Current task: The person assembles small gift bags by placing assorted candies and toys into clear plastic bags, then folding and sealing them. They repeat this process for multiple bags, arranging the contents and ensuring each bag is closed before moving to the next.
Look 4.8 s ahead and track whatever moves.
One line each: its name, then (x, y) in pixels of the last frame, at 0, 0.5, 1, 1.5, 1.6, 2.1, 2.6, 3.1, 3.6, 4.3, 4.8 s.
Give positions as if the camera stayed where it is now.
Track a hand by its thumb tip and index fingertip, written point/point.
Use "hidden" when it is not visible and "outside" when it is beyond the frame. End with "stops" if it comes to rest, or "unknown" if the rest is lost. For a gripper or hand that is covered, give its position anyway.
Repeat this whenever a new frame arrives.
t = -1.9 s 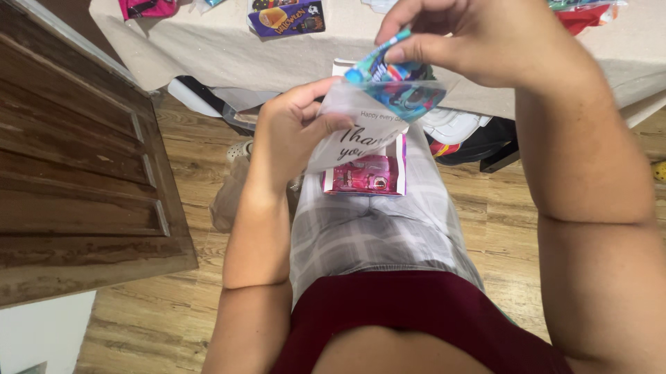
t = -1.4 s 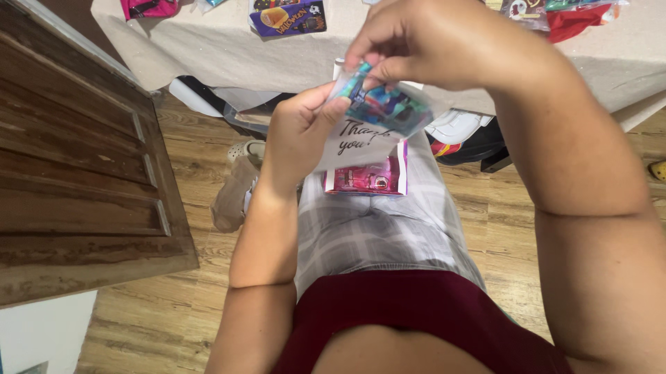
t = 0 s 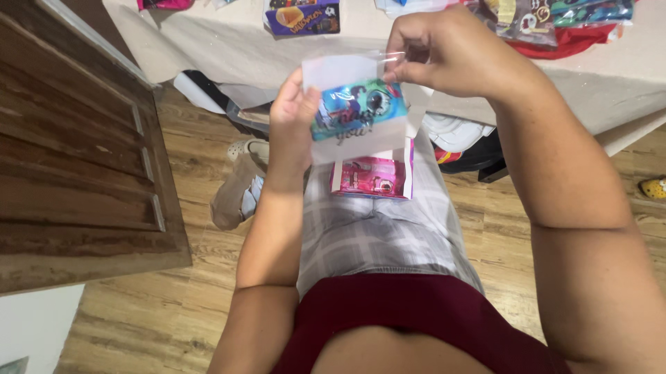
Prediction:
clear Thank you gift bag: (355, 109) (369, 111) (329, 104) (294, 114) (294, 108) (325, 56) (312, 37) (303, 33) (269, 54) (301, 56) (335, 80)
teal monster candy packet: (357, 108) (371, 119) (332, 119) (298, 126) (294, 123) (313, 63) (304, 36) (298, 54) (276, 68) (300, 74) (334, 98)
dark twist-wrapped candy: hidden hidden hidden hidden hidden hidden hidden hidden outside outside (328, 75)
left hand: (312, 84)/(323, 66) (309, 118)/(315, 69) (328, 137)/(328, 121) (292, 137)/(292, 128) (289, 130)/(289, 121) (303, 70)/(299, 48) (299, 50)/(296, 26) (291, 62)/(286, 50) (263, 75)/(256, 62) (283, 81)/(280, 67) (322, 104)/(323, 80)
right hand: (392, 85)/(391, 71) (407, 89)/(397, 83) (352, 71)/(336, 54) (306, 24)/(276, 7) (302, 17)/(274, 6) (288, 19)/(273, 9) (264, 18)/(251, 12) outside outside outside (319, 45)/(311, 42)

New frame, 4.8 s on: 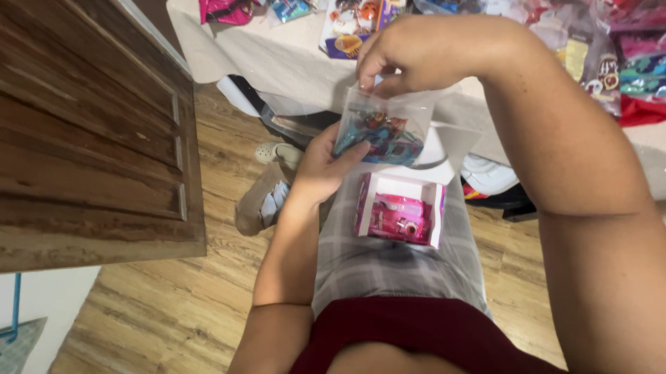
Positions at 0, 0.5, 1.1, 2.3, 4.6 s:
clear Thank you gift bag: (383, 127) (386, 153) (385, 164) (414, 137) (412, 127)
teal monster candy packet: (379, 143) (390, 170) (392, 184) (415, 158) (412, 148)
dark twist-wrapped candy: (377, 121) (373, 139) (375, 160) (401, 135) (396, 124)
small brown and white marshmallow packet: hidden hidden hidden (498, 33) (433, 115)
left hand: (365, 146)/(369, 121) (363, 149)/(374, 138) (371, 165)/(378, 154) (403, 139)/(407, 129) (400, 130)/(407, 121)
right hand: (375, 97)/(367, 90) (381, 121)/(373, 119) (490, 69)/(489, 66) (510, 51)/(505, 36) unknown

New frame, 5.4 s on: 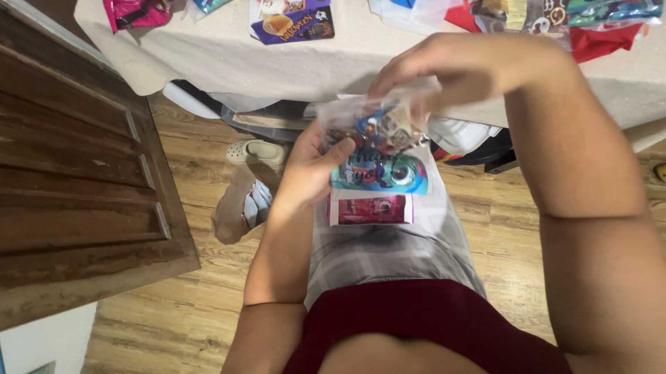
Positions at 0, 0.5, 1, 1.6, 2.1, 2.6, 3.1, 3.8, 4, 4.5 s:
clear Thank you gift bag: (377, 145) (386, 162) (386, 161) (392, 160) (410, 132) (416, 170) (397, 200) (396, 187) (379, 183) (410, 193)
teal monster candy packet: (380, 173) (394, 192) (388, 192) (391, 196) hidden hidden hidden hidden hidden hidden
dark twist-wrapped candy: (349, 138) (375, 174) (371, 171) (375, 170) hidden hidden hidden hidden hidden hidden
small brown and white marshmallow packet: (404, 127) (413, 148) (414, 151) (425, 152) hidden hidden hidden hidden hidden hidden
small blue candy packet: (373, 125) (377, 150) (385, 146) (393, 149) hidden hidden hidden hidden hidden hidden
left hand: (355, 145)/(357, 108) (357, 156)/(360, 118) (325, 143)/(351, 130) (336, 145)/(347, 136) (410, 165)/(387, 113) (371, 147)/(393, 132) (382, 159)/(389, 146) (346, 161)/(365, 141) (315, 152)/(340, 131) (364, 172)/(379, 139)
right hand: (405, 120)/(378, 111) (412, 132)/(395, 110) (432, 118)/(457, 89) (443, 123)/(459, 115) (431, 145)/(458, 115) (450, 129)/(475, 70) (397, 174)/(385, 161) (585, 68)/(580, 77) (566, 90)/(552, 105) (452, 154)/(442, 137)

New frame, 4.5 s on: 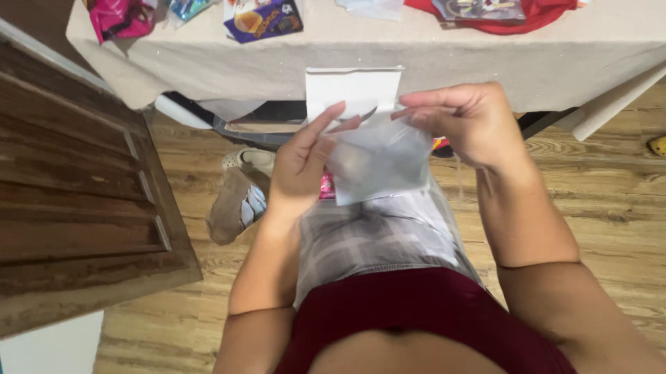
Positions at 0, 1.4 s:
clear Thank you gift bag: (380, 156) (368, 174)
left hand: (332, 137)/(343, 105) (329, 153)/(335, 131)
right hand: (416, 116)/(404, 100) (410, 149)/(409, 136)

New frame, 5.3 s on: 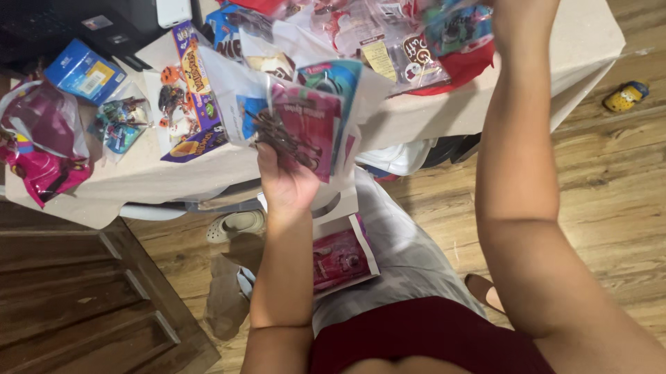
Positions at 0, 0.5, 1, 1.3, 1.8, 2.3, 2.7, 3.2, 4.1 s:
bunch of filled gift bags: (297, 104) (242, 133) (205, 219) (224, 236) (166, 346) (224, 296) (213, 302) (240, 287) hidden
left hand: (261, 150)/(275, 110) (219, 189)/(234, 135) (171, 292)/(166, 237) (171, 310)/(172, 277) (174, 356)/(160, 358) (239, 299)/(224, 299) (232, 309)/(213, 305) (254, 302)/(238, 290) (235, 279)/(231, 270)

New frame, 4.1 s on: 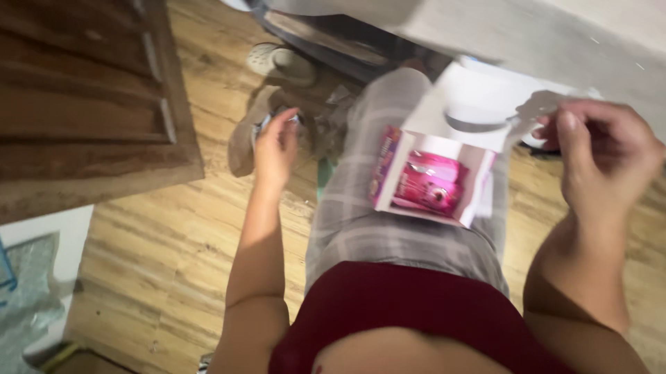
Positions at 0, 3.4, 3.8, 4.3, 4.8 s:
left hand: (293, 128)/(292, 115) outside outside (383, 62)/(376, 30) (398, 120)/(363, 62)

